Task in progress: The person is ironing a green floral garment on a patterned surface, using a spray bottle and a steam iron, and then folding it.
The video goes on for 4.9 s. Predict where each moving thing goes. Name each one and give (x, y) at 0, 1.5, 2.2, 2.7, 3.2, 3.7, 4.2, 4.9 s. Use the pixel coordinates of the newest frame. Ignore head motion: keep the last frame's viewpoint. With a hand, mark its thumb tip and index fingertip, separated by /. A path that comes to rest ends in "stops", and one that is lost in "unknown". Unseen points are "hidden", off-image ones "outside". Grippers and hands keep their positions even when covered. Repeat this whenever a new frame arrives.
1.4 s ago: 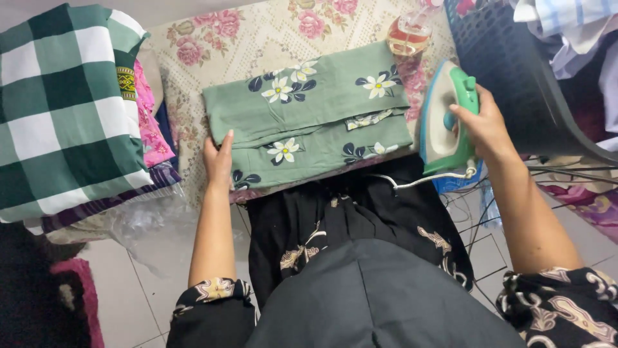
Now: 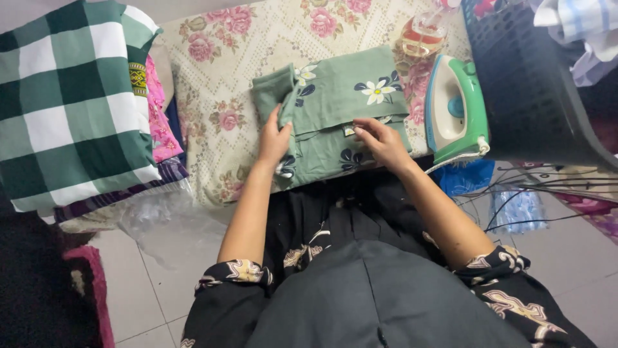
green floral garment: (333, 116) (309, 142) (315, 110) stops
clear spray bottle: (425, 34) (425, 34) (425, 34) (425, 34) (425, 21) (438, 11) (355, 140) (377, 196)
left hand: (291, 125)/(280, 107) (219, 160)/(222, 145) (233, 121)/(231, 126) (302, 107)/(299, 88) (229, 86)/(226, 79) (278, 111)/(265, 89) (270, 120)/(251, 99) (292, 127)/(275, 106)
right hand: (358, 132)/(354, 121) (397, 113)/(400, 86) (390, 87)/(409, 87) (333, 91)/(334, 65) (407, 37)/(444, 23) outside (318, 105)/(330, 106) (326, 163)/(337, 151)

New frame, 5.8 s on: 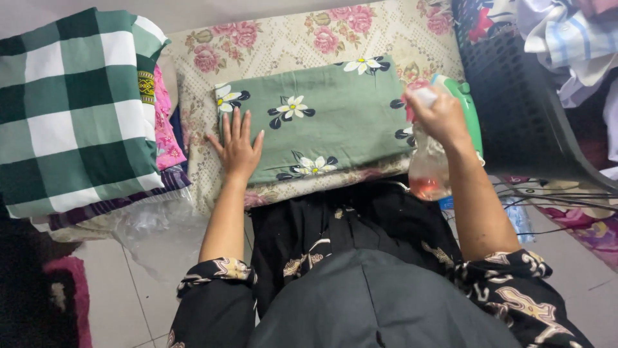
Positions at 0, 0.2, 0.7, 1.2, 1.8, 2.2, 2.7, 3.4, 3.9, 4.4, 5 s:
green and white steam iron: (464, 116) (464, 116) (464, 116) (443, 130) (393, 99) (393, 111) (391, 98) (389, 127) (349, 97) (343, 149) (328, 141)
clear spray bottle: (428, 155) (439, 77) (427, 41) stops
right hand: (406, 95)/(418, 98) (439, 24)/(463, 4) (444, 33)/(468, 6) (452, 120)/(466, 105) (398, 75)/(409, 58) (400, 100)/(409, 83) (397, 82)/(406, 64) (397, 119)/(408, 96) (358, 80)/(370, 64) (366, 139)/(375, 114) (337, 132)/(346, 106)

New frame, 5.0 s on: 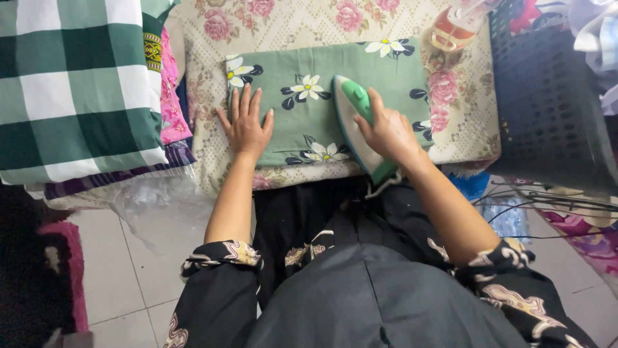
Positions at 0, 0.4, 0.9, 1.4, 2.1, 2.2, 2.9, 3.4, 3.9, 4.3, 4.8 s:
green and white steam iron: (364, 128) (342, 119) (349, 147) (307, 104) (285, 109) (274, 96) (285, 127) (297, 161) (303, 155) (301, 137) (277, 95)
left hand: (270, 112)/(259, 92) (271, 112)/(260, 92) (271, 112)/(261, 92) (270, 112)/(259, 93) (256, 108)/(241, 88) (251, 109)/(235, 88) (237, 108)/(222, 89) (238, 85)/(237, 79) (222, 95)/(219, 78) (229, 112)/(217, 90) (249, 122)/(232, 100)
right hand: (359, 118)/(371, 92) (338, 107)/(350, 83) (343, 135)/(351, 108) (302, 94)/(311, 68) (278, 99)/(281, 72) (267, 87)/(270, 60) (278, 119)/(277, 92) (286, 164)/(276, 135) (297, 160)/(290, 126) (294, 136)/(293, 102) (269, 82)/(272, 55)

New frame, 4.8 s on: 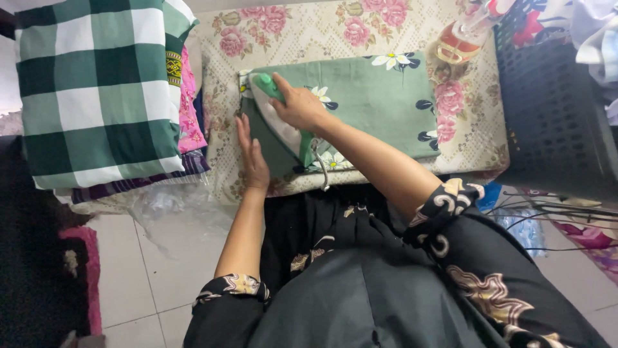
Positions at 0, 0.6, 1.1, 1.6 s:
green and white steam iron: (281, 114) (330, 108) (373, 137) (373, 82)
left hand: (254, 140)/(237, 119) (293, 143)/(279, 120) (293, 134)/(278, 111) (273, 120)/(252, 98)
right hand: (273, 102)/(276, 75) (325, 91)/(336, 69) (363, 128)/(376, 96) (363, 80)/(380, 60)

